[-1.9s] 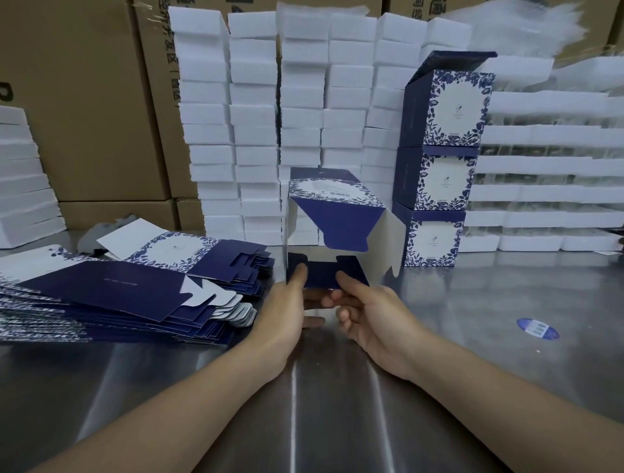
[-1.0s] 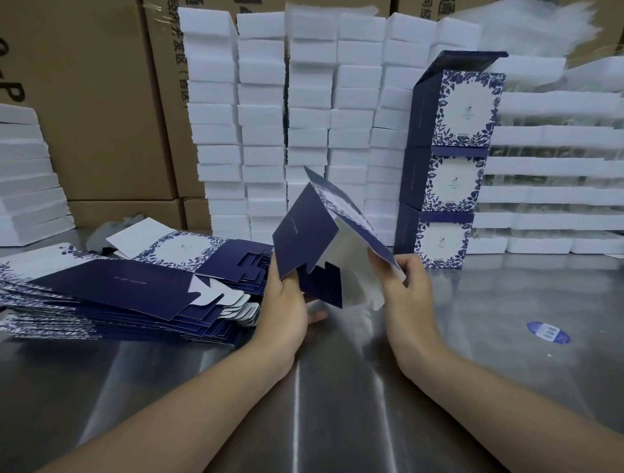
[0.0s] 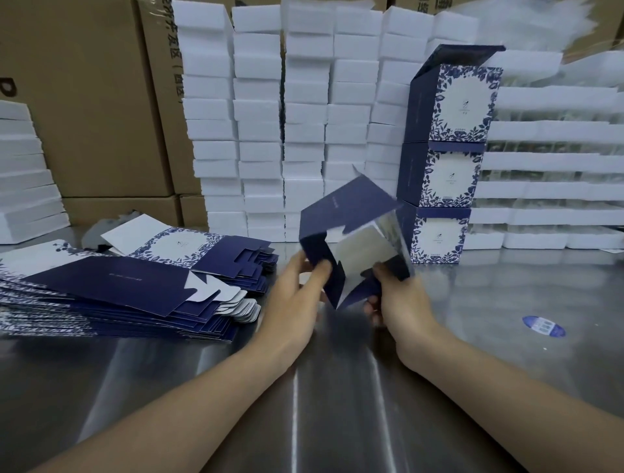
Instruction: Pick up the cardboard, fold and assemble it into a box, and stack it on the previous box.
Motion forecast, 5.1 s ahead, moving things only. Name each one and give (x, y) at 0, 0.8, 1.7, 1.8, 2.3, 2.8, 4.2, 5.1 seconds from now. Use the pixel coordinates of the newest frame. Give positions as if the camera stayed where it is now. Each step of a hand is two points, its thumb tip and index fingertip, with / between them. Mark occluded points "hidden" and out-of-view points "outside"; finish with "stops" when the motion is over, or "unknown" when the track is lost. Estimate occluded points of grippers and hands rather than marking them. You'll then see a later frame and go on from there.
navy floral cardboard box: (353, 239) (356, 224) (352, 220) (354, 221) (367, 218) (344, 241) (332, 279) (307, 223)
left hand: (323, 258)/(330, 251) (335, 280)/(332, 301) (318, 274)/(324, 289) (318, 273)/(324, 288) (334, 274)/(335, 295) (325, 273)/(279, 229) (302, 272)/(308, 264) (301, 250)/(300, 274)
right hand: (378, 270)/(364, 281) (336, 277)/(350, 300) (356, 263)/(362, 285) (366, 268)/(365, 282) (343, 266)/(345, 293) (365, 269)/(383, 296) (320, 278)/(329, 251) (289, 325)/(317, 344)

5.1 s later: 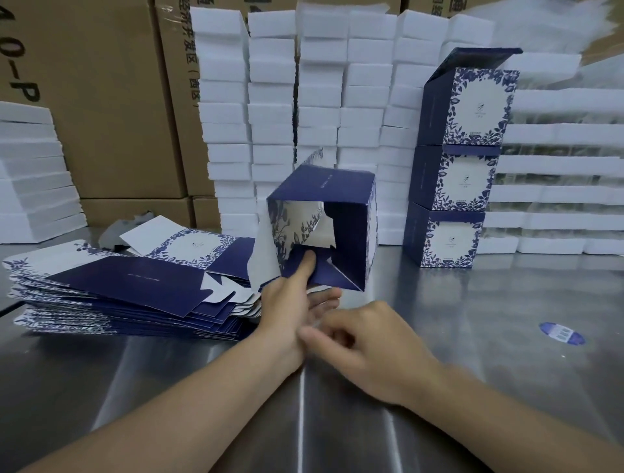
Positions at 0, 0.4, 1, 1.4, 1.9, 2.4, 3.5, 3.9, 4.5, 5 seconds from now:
navy floral cardboard box: (322, 226) (326, 224) (343, 226) (354, 224) (343, 225) (328, 232) (340, 216) (351, 219) (365, 229) (365, 246)
left hand: (315, 253)/(314, 277) (319, 256)/(332, 271) (309, 270)/(334, 277) (336, 265)/(358, 299) (332, 268)/(356, 294) (318, 268)/(343, 283) (337, 268)/(354, 292) (338, 268)/(360, 299) (336, 274)/(342, 272) (351, 295)/(319, 221)
right hand: (304, 327)/(332, 347) (340, 279)/(337, 315) (365, 275)/(356, 303) (353, 272)/(351, 300) (359, 283)/(356, 304) (365, 286)/(362, 302) (357, 281)/(351, 299) (351, 279)/(346, 298) (363, 272)/(370, 259) (398, 260)/(420, 235)

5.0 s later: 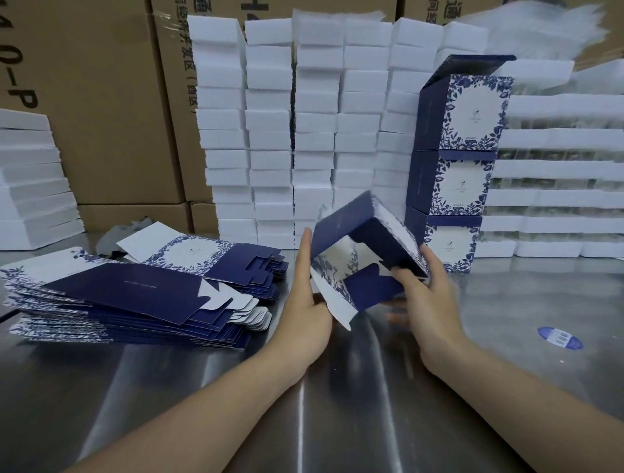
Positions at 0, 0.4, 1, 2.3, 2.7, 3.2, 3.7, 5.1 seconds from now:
navy floral cardboard box: (363, 252) (358, 265) (332, 274) (353, 267) (347, 272) (348, 261) (354, 248) (360, 238)
left hand: (349, 302)/(316, 228) (315, 298)/(322, 259) (317, 265)/(315, 263) (333, 276)/(315, 253) (329, 282)/(311, 266) (329, 263)/(321, 252) (317, 249)/(328, 249) (331, 259)/(307, 224)
right hand: (396, 266)/(417, 240) (377, 267)/(395, 237) (369, 276)/(372, 240) (368, 272)/(382, 269) (362, 281)/(380, 258) (377, 256)/(368, 252) (386, 262)/(379, 262) (394, 252)/(340, 269)

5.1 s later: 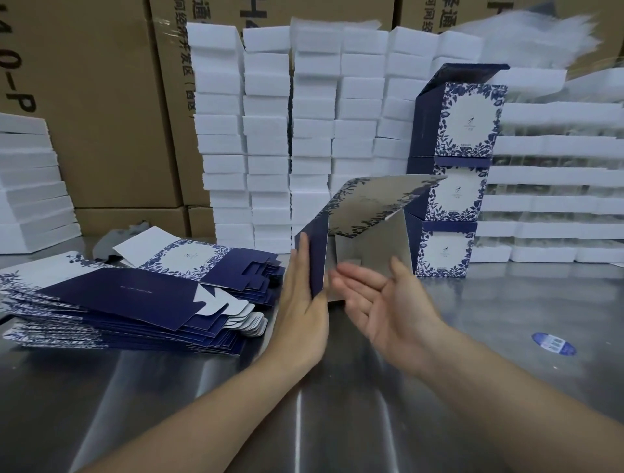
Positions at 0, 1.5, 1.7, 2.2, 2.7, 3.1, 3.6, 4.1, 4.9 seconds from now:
navy floral cardboard box: (356, 244) (374, 248) (367, 249) (346, 270) (329, 255) (369, 251) (380, 255) (344, 252) (329, 249)
left hand: (327, 265)/(303, 230) (337, 285)/(329, 230) (351, 308)/(330, 236) (323, 265)/(325, 270) (301, 270)/(321, 290) (325, 269)/(341, 306) (334, 281)/(342, 327) (321, 283)/(353, 309) (310, 281)/(340, 295)
right hand: (389, 257)/(335, 275) (337, 222)/(318, 235) (350, 239)/(327, 239) (339, 275)/(321, 270) (294, 326)/(310, 342) (333, 288)/(330, 313) (336, 301)/(349, 325) (348, 299)/(351, 318) (346, 293)/(340, 319)

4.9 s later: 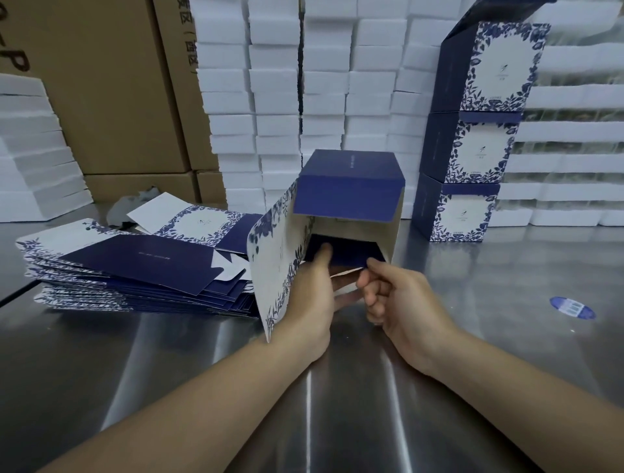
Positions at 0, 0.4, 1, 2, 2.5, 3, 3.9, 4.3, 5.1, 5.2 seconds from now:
navy floral cardboard box: (346, 215) (353, 217) (385, 199) (377, 216) (373, 215) (376, 207) (354, 203) (360, 238) (368, 253) (366, 254)
left hand: (326, 247)/(356, 261) (329, 259)/(344, 259) (365, 239)/(338, 191) (347, 247)/(385, 272) (342, 251)/(374, 268) (357, 257)/(368, 302) (323, 244)/(354, 251) (320, 230)/(331, 223) (348, 228)/(334, 211) (348, 228)/(324, 200)
right hand: (363, 259)/(357, 284) (422, 233)/(409, 226) (433, 260)/(426, 251) (406, 254)/(398, 278) (390, 255)/(383, 279) (366, 261)/(361, 287) (371, 244)/(360, 279) (388, 276)/(408, 230) (385, 239)/(421, 192) (383, 239)/(424, 188)

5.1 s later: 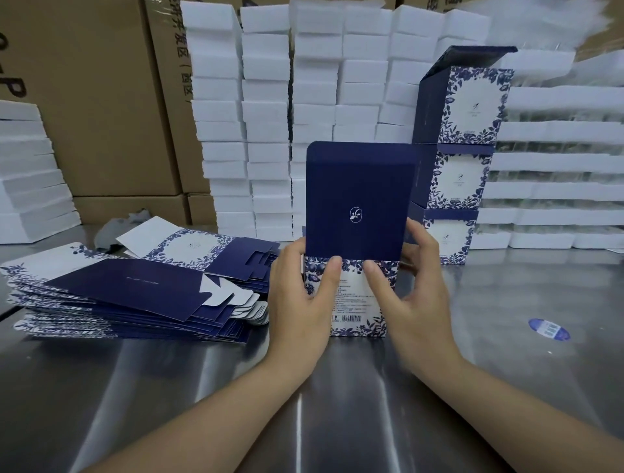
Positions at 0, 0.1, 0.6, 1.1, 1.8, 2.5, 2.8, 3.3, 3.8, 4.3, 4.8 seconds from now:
navy floral cardboard box: (353, 278) (352, 279) (349, 277) (350, 279) (350, 280) (347, 277) (347, 276) (348, 272) (352, 267) (348, 267) (345, 264)
left hand: (334, 254)/(320, 237) (334, 254)/(311, 227) (333, 260)/(329, 222) (347, 271)/(351, 257) (342, 258)/(347, 252) (328, 253)/(330, 247) (317, 252)/(322, 246) (311, 243)/(314, 258) (336, 287)/(336, 238) (344, 275)/(341, 244) (342, 269)/(345, 265)
right hand: (370, 264)/(401, 220) (368, 265)/(405, 216) (368, 268)/(374, 228) (362, 270)/(362, 258) (366, 258)/(360, 255) (375, 254)/(376, 249) (385, 253)/(382, 253) (388, 253)/(388, 249) (378, 282)/(383, 232) (368, 270)/(367, 249) (362, 275)/(360, 266)

